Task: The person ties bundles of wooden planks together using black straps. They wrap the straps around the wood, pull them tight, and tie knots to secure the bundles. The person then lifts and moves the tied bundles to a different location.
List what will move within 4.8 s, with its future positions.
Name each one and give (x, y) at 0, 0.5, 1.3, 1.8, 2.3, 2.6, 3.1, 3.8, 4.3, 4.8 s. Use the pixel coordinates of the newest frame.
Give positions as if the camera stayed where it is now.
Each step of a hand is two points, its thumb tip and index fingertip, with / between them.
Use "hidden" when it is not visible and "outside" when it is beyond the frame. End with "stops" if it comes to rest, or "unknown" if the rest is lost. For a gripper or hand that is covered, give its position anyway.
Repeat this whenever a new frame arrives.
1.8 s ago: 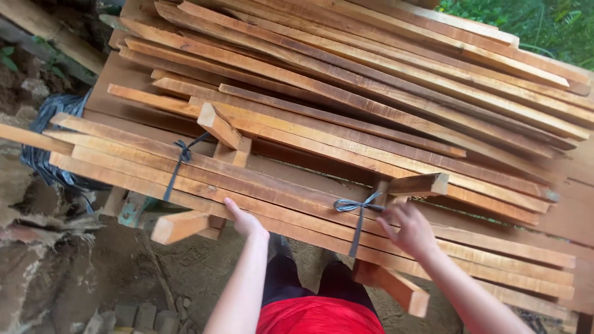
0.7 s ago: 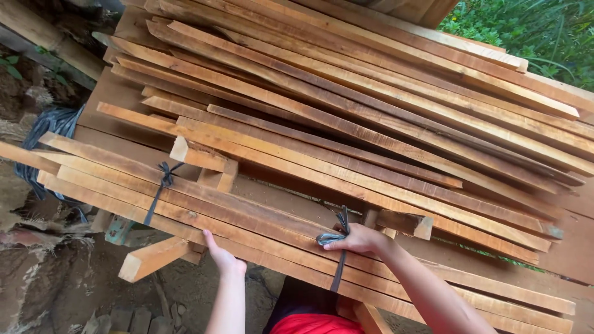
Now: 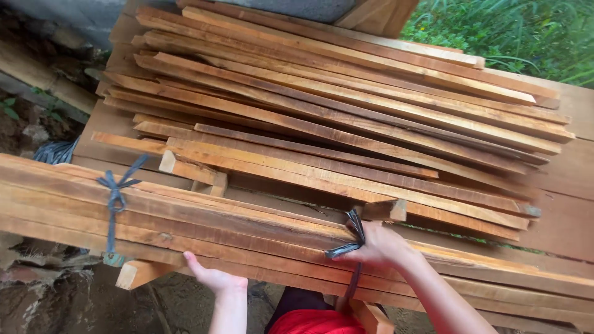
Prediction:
tied bundle of reddish-brown wooden planks: (274, 245) (401, 317) outside outside outside outside outside outside outside outside
left hand: (185, 255)/(201, 241) (282, 333)/(279, 288) outside outside outside outside outside outside outside outside
right hand: (336, 260)/(353, 235) outside/(515, 302) outside outside outside outside outside outside outside outside

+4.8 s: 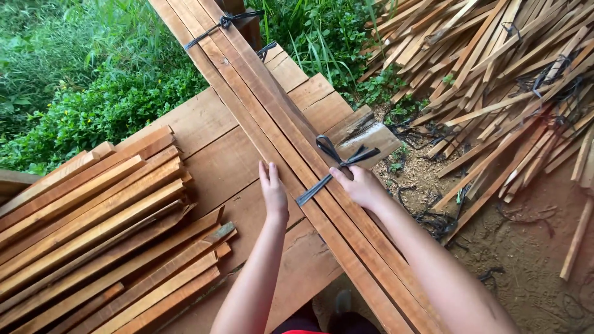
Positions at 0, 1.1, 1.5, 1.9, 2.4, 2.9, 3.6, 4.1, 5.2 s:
tied bundle of reddish-brown wooden planks: (283, 137) (264, 132) (264, 127) (266, 137) (278, 133) (279, 141) (288, 156) (292, 156) (285, 170)
left hand: (270, 165)/(263, 161) (351, 273)/(324, 250) (354, 276)/(326, 254) (351, 277)/(324, 257) (350, 283)/(327, 266) (356, 292)/(332, 272) (368, 312)/(342, 288) (373, 319)/(347, 293) outside/(350, 311)
right hand: (332, 171)/(341, 177) (392, 252)/(394, 234) (395, 255)/(401, 238) (394, 258)/(411, 233) (426, 290)/(420, 272) (415, 280)/(418, 282) (435, 303)/(435, 296) (445, 314)/(438, 303) (445, 325)/(425, 310)

